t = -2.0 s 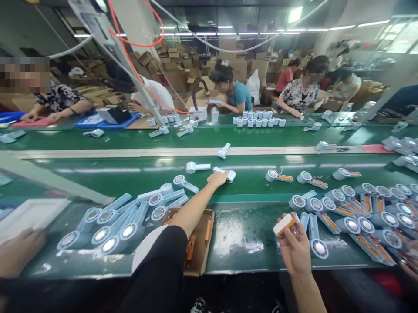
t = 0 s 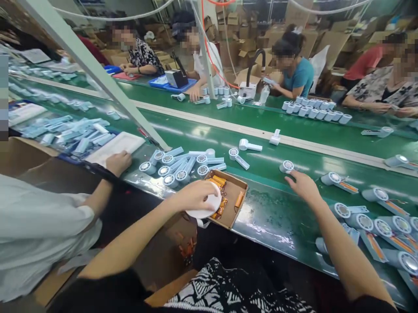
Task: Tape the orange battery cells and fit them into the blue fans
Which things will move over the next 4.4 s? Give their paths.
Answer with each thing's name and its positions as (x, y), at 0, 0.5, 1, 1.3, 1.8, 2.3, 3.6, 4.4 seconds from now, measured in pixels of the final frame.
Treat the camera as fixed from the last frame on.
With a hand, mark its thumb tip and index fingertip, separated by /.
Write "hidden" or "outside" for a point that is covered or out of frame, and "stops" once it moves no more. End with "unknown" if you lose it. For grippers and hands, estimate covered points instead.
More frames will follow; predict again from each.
white tape roll: (204, 200) (192, 194) (189, 193) (197, 199) (212, 198) (228, 204) (222, 183) (222, 183)
orange battery cell: hidden hidden hidden (209, 183) (220, 193) (263, 179) hidden (316, 173)
light blue handheld fan: (288, 169) (306, 174) stops
light blue handheld fan: (275, 137) (275, 137) (275, 137) (275, 137) (275, 137) (275, 137) (300, 170) (295, 175)
left hand: (216, 207)/(217, 198) (191, 214)/(190, 198) (192, 210)/(189, 197) (189, 213)/(198, 200) (198, 209)/(212, 201) (224, 221)/(230, 207) (279, 170)/(289, 172) (296, 176)/(295, 173)
right hand: (286, 176)/(285, 172) (196, 241)/(206, 251) (220, 202)/(221, 205) (227, 190)/(228, 184) (234, 198)/(234, 197) (273, 178)/(273, 174) unknown

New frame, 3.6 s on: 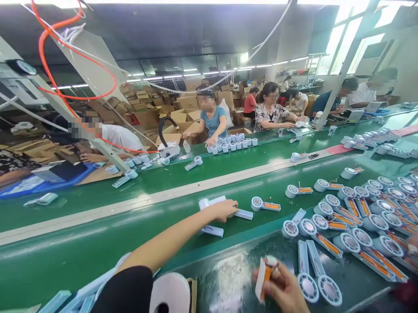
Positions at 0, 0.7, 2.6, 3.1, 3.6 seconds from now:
white tape roll: (168, 297) (168, 297) outside hidden outside
orange battery cell: hidden (248, 211) (280, 200) stops
light blue handheld fan: (238, 211) (239, 216) (274, 194) stops
left hand: (225, 218)/(235, 212) (243, 214)/(241, 209) outside unknown

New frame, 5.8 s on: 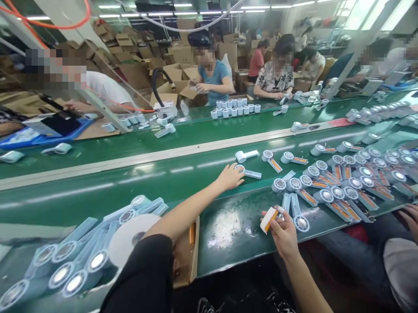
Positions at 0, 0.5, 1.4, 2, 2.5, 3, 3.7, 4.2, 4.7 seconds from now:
white tape roll: (133, 238) (133, 238) (133, 238) (136, 240) (115, 262) (118, 260) (132, 262) (157, 256) hidden
orange battery cell: (270, 220) (262, 196) (241, 170) (250, 169) (258, 169) stops
orange battery cell: hidden hidden hidden hidden hidden hidden (149, 239) (214, 162) (281, 228)
light blue handheld fan: (245, 171) (226, 176) (227, 174) (226, 172) (256, 170) stops
left hand: (242, 181)/(243, 176) (218, 179)/(223, 179) (230, 169)/(232, 170) (139, 255)/(148, 233) (127, 282)/(127, 259) (140, 279)/(128, 259) (121, 290)/(145, 259) (156, 280)/(164, 256) (241, 173)/(239, 169)
right hand: (271, 219)/(273, 209) (261, 196)/(262, 184) (238, 174)/(239, 173) (231, 173)/(231, 170) outside (142, 255)/(141, 249) (159, 238)/(167, 239) (220, 164)/(224, 156) (281, 230)/(282, 221)

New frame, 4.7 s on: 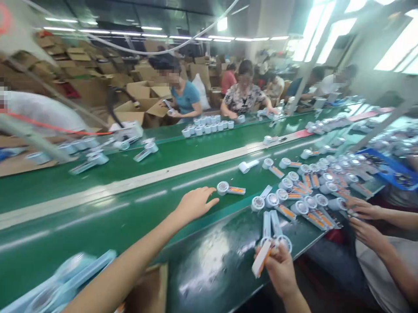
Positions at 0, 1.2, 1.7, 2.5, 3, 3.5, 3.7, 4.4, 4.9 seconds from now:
orange battery cell: (263, 259) (188, 214) (183, 214) (174, 216) stops
orange battery cell: hidden hidden hidden hidden hidden hidden outside outside (147, 254)
light blue handheld fan: (248, 166) (184, 216) (179, 217) (165, 218) stops
left hand: (216, 198)/(214, 192) (188, 208)/(187, 203) (189, 201)/(191, 204) (133, 292)/(135, 280) outside outside outside outside outside
right hand: (263, 260)/(264, 246) (193, 211)/(189, 208) (184, 205)/(192, 210) (205, 282)/(211, 285) outside outside outside outside (168, 243)/(177, 224)

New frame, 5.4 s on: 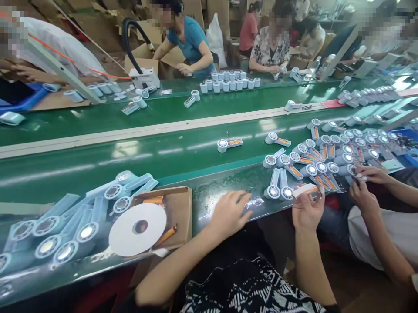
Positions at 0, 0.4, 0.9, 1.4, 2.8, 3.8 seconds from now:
white tape roll: (138, 229) (138, 229) (138, 229) (138, 229) (87, 256) (153, 235)
orange battery cell: (306, 191) (316, 203) (226, 155) hidden (245, 146) (245, 146)
orange battery cell: hidden hidden hidden hidden (157, 241) (158, 209)
light blue handheld fan: (274, 186) (246, 177) (212, 158) (217, 152) (237, 145) (237, 145)
left hand: (249, 213)/(250, 197) (233, 187)/(240, 180) (207, 159)/(207, 158) (214, 151)/(212, 149) (116, 264)/(95, 258) (143, 255)/(160, 236)
right hand: (300, 192)/(316, 184) (318, 198)/(332, 193) (219, 155)/(221, 152) (212, 158)/(214, 156) (157, 242)/(162, 235) (162, 214)/(157, 207)

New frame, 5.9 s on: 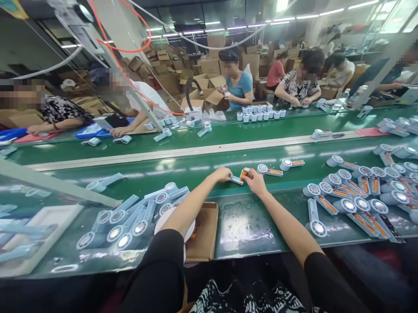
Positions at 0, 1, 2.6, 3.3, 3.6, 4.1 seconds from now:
white tape roll: (173, 224) (173, 224) (173, 224) (167, 221) (127, 242) (131, 258)
right hand: (242, 176)/(242, 172) (241, 172)/(240, 168) (249, 181)/(251, 179) (198, 232)/(200, 230) (168, 295)/(184, 295) (169, 229)/(169, 218)

